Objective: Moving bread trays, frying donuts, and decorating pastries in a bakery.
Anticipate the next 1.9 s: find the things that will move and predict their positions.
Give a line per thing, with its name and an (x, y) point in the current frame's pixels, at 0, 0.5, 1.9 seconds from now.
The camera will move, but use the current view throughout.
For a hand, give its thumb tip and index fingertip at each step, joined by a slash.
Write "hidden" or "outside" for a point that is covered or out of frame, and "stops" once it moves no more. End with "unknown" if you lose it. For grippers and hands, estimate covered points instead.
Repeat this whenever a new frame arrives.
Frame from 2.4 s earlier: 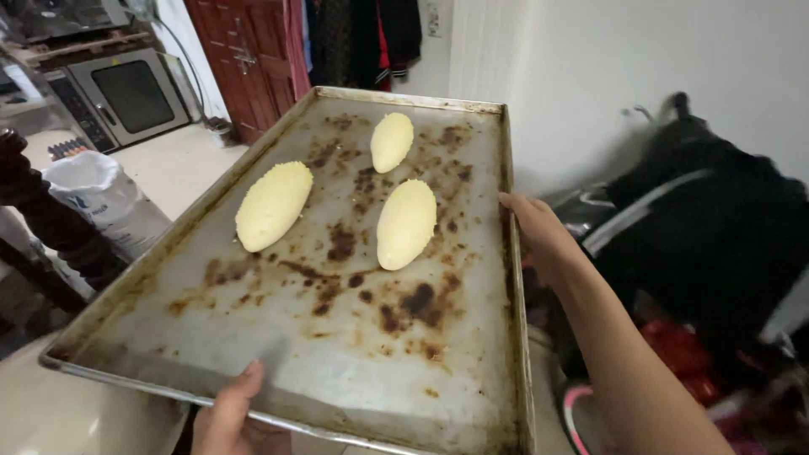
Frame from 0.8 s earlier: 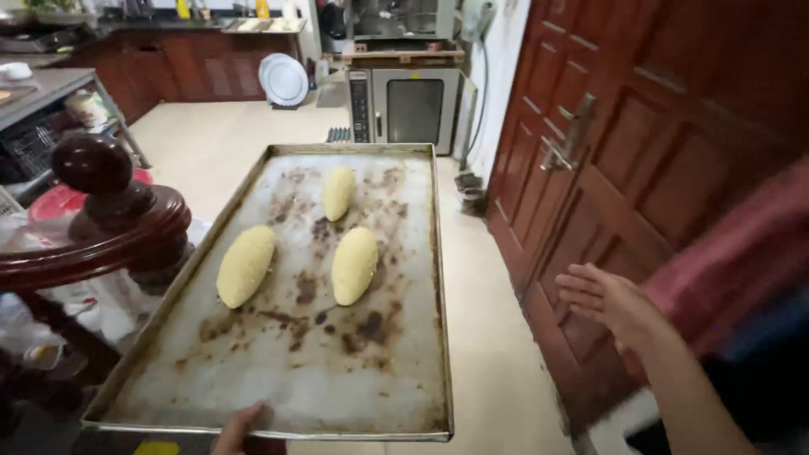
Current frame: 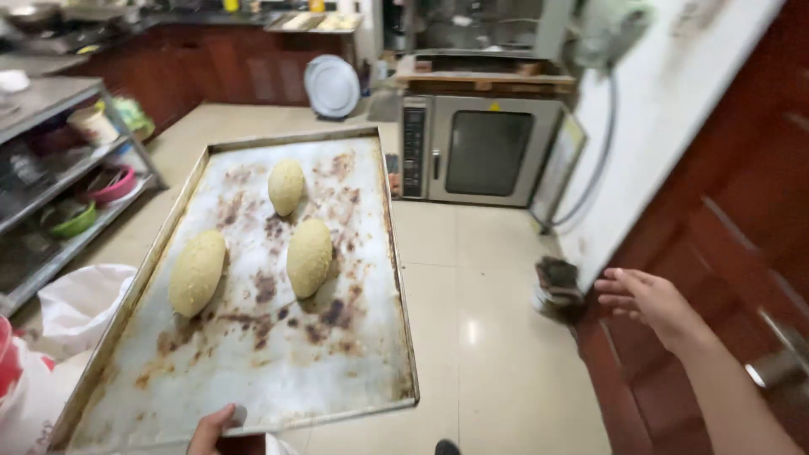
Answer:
stained metal baking tray with three oval dough loaves: (259, 272) (248, 218) (125, 110)
left hand: (233, 407)/(246, 402) (247, 322)/(251, 316) (153, 157)/(143, 157)
right hand: (623, 274)/(608, 276) (433, 135)/(426, 144) (282, 50)/(281, 58)

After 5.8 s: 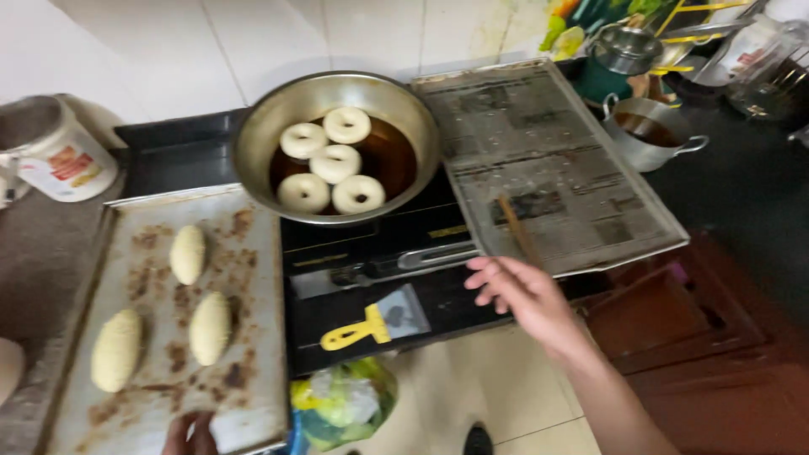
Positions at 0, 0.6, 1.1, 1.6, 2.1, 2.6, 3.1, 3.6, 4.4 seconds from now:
stained metal baking tray with three oval dough loaves: (177, 316) (133, 316) stops
wooden chopstick: (516, 230) (516, 230) (474, 174) (278, 117) (284, 149) (245, 139) (274, 157) (267, 147) (225, 145)
wooden chopstick: (521, 230) (521, 230) (477, 177) (419, 83) (383, 98) (373, 109) (372, 112) (367, 128) (375, 94)
ring donut: (346, 124) (346, 124) (346, 124) (346, 124) (302, 124) (312, 125) (324, 127) (320, 125) (319, 118)
left hand: (232, 410)/(224, 391) (528, 314)/(532, 297) (483, 223)/(497, 189) (281, 123)/(282, 113) (284, 153)/(289, 149) (242, 146)/(246, 140) (263, 160)/(270, 154) (247, 149)/(256, 143) (222, 148)/(230, 141)
right hand: (493, 271)/(473, 265) (620, 289)/(597, 282) (492, 208)/(474, 184) (424, 84)/(415, 83) (390, 93)/(384, 94) (381, 101)/(375, 106) (376, 100)/(373, 110) (372, 114)/(369, 127) (383, 85)/(375, 91)

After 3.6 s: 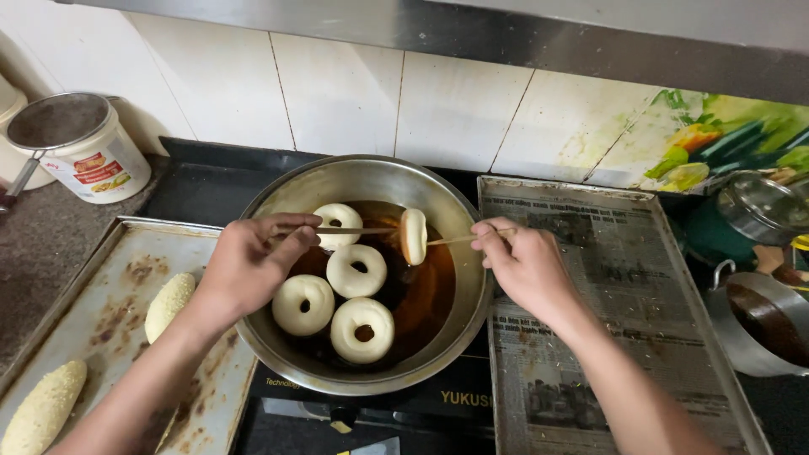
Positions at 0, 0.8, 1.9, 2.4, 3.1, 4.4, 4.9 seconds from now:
wooden chopstick: (335, 230) (284, 216) (252, 220) (267, 231) (261, 279) (270, 289) (276, 281)
wooden chopstick: (468, 238) (498, 211) (405, 202) (405, 210) (455, 241) (456, 260) (448, 264)
ring donut: (413, 236) (418, 245) (418, 245) (418, 245) (403, 256) (331, 262) (331, 262)
ring donut: (336, 225) (336, 225) (340, 207) (319, 225) (284, 277) stops
ring donut: (356, 270) (356, 270) (356, 270) (356, 270) (356, 270) (356, 270) (375, 278)
left hand: (309, 238)/(323, 225) (278, 229)/(292, 215) (224, 231)/(235, 218) (239, 249)/(246, 233) (223, 297)/(236, 280) (240, 299)/(254, 284) (247, 289)/(262, 275)
right hand: (483, 231)/(471, 237) (518, 213)/(501, 209) (417, 192)/(406, 201) (422, 198)/(412, 203) (483, 238)/(464, 234) (474, 252)/(464, 251) (461, 257)/(450, 261)

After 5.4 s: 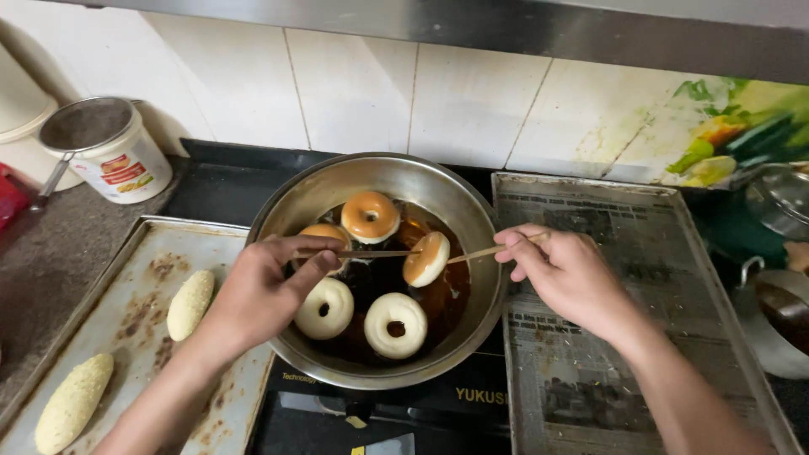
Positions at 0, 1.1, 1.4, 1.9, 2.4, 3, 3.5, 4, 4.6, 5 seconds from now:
wooden chopstick: (354, 254) (318, 260) (285, 311) (301, 316) (318, 301) (312, 293) (266, 304) (241, 293) (266, 301) (281, 308)
wooden chopstick: (493, 249) (520, 258) (499, 271) (471, 275) (471, 275) (503, 266) (446, 267) (453, 258) (432, 270) (440, 268)
ring donut: (426, 259) (431, 227) stops
ring donut: (396, 326) (396, 326) (396, 326) (394, 304) (399, 299) (425, 307) stops
ring donut: (324, 308) (324, 308) (324, 308) (324, 308) (324, 308) (324, 308) (324, 298) (351, 290) stops
left hand: (333, 262)/(347, 247) (279, 272)/(289, 260) (243, 325)/(258, 313) (280, 328)/(292, 314) (285, 322)/(294, 304) (273, 316)/(288, 298) (230, 327)/(238, 312) (207, 319)/(215, 303) (233, 322)/(246, 311) (248, 327)/(257, 318)
right hand: (513, 241)/(498, 246) (548, 258)/(527, 255) (529, 273)/(510, 265) (492, 276)/(478, 269) (488, 272)/(473, 270) (533, 261)/(516, 259) (472, 267)/(452, 258) (471, 264)/(458, 249) (445, 272)/(431, 264) (460, 265)/(444, 260)

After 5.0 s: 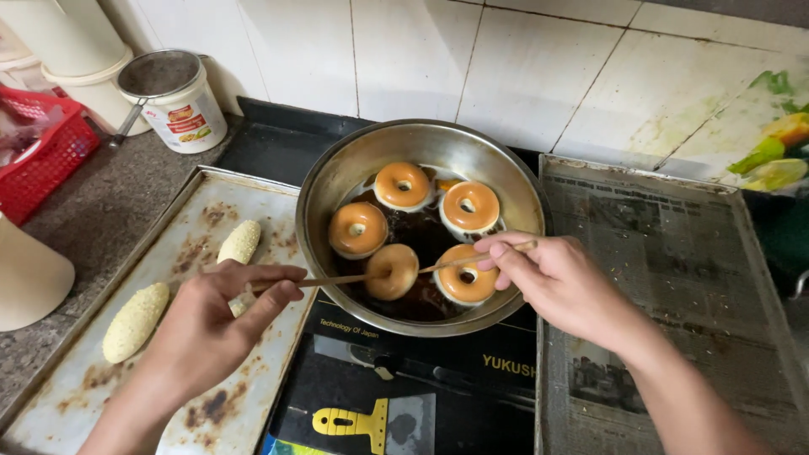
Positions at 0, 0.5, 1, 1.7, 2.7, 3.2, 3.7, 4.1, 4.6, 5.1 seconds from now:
wooden chopstick: (319, 281) (297, 253) (249, 215) hidden (553, 381) (536, 426) (545, 425) hidden hidden hidden
wooden chopstick: (475, 258) (514, 246) (581, 204) (518, 210) (631, 374) (550, 422) (552, 425) hidden hidden hidden
ring donut: (392, 272) (387, 295) (387, 295) (387, 295) (387, 295) (387, 295) (387, 295) (387, 295) hidden hidden
left hand: (290, 294)/(297, 287) (271, 272)/(277, 261) (233, 243)/(243, 214) (341, 249)/(347, 221) outside/(549, 454) outside outside outside outside unknown
right hand: (497, 256)/(480, 250) (549, 255)/(523, 240) (613, 217)/(581, 181) (515, 219)/(499, 196) outside/(620, 434) outside outside outside outside outside

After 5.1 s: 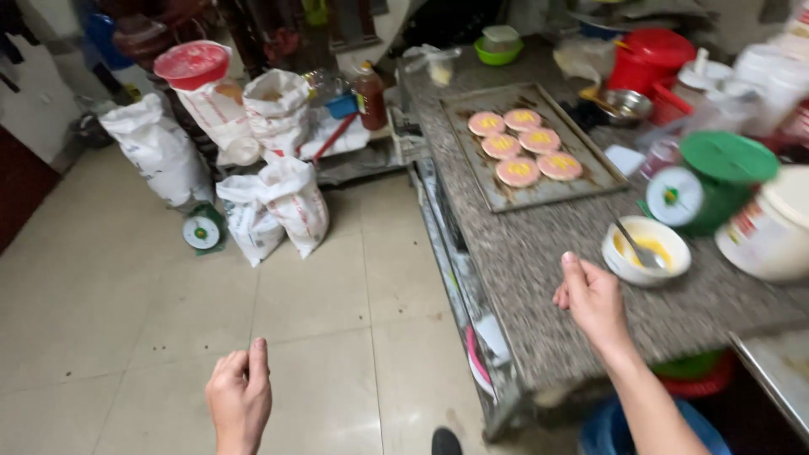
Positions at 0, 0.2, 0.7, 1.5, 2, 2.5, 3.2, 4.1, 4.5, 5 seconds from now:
small clear plastic bag of shredded cheese: (439, 67) (439, 67) (439, 67) (439, 67) (472, 89) (489, 119) (528, 124) (539, 341) (545, 335) (556, 356)
left hand: (257, 344)/(262, 374) (226, 305)/(233, 300) (243, 197)/(249, 212) (387, 86)/(389, 79) (455, 99)/(461, 90) (487, 117)/(494, 114) (533, 127)/(552, 122) (545, 348)/(582, 354) (522, 347)/(530, 350) (569, 355)/(571, 365)
right hand: (569, 258)/(561, 290) (518, 208)/(510, 228) (469, 128)/(467, 134) (537, 109)/(535, 116) (582, 137)/(578, 145) (580, 222)/(572, 227) (585, 343)/(581, 343) (535, 387)/(553, 402) (519, 371)/(537, 367) (562, 398)/(569, 404)

